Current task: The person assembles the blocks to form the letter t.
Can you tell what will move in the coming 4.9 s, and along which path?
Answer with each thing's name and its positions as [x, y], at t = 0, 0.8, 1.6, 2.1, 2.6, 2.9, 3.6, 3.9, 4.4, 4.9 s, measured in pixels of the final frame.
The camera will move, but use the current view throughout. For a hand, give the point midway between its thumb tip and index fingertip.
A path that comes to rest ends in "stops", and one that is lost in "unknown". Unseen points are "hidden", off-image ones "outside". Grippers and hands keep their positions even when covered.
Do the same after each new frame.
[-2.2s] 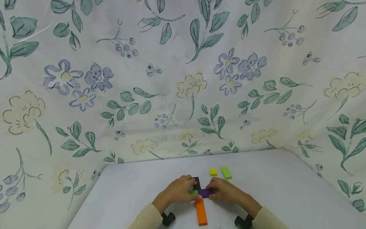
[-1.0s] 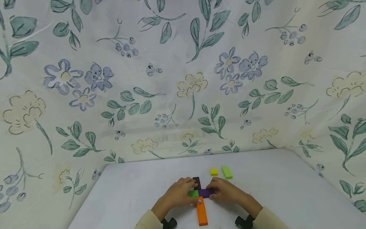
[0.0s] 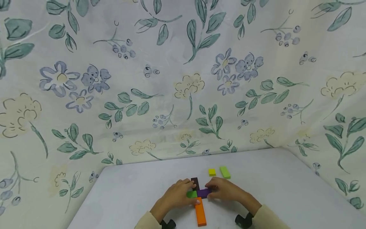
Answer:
yellow cube block: [212, 172] [212, 172] [212, 172] [212, 172] [211, 173] [212, 173] [213, 172] [214, 173] [215, 178] [215, 187]
right hand: [203, 193] [211, 174] [210, 174] [208, 173] [208, 175] [208, 174] [210, 174] [211, 175] [212, 179] [212, 189]

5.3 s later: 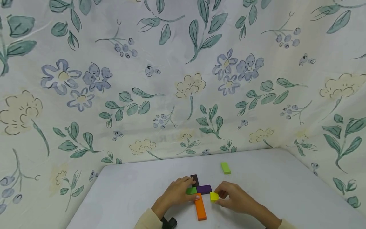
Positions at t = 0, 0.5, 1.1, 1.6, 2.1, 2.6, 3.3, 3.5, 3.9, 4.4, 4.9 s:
yellow cube block: [214, 197] [213, 207] [212, 221] stops
right hand: [212, 200] [211, 212] [209, 223] [208, 225] [208, 225] [207, 225] [208, 225] [208, 225] [208, 225] [208, 225] [209, 223]

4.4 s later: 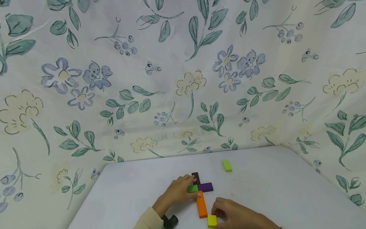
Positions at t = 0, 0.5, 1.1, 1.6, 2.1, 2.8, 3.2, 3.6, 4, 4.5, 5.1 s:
right hand: [209, 222] [210, 220] [218, 184] [225, 165] [222, 165] [224, 166] [224, 167] [224, 166] [224, 165] [222, 166] [220, 173]

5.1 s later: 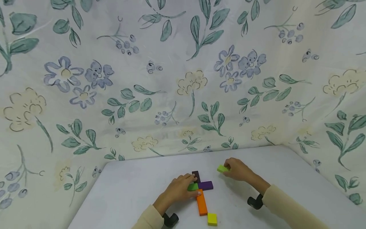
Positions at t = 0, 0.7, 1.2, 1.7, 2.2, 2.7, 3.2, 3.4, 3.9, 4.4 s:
light green rectangular block: [224, 169] [226, 178] [229, 183] [229, 191] [229, 200] [228, 207] [227, 212] [228, 214] stops
right hand: [221, 172] [222, 180] [225, 187] [224, 194] [224, 204] [223, 210] [223, 214] [223, 217] stops

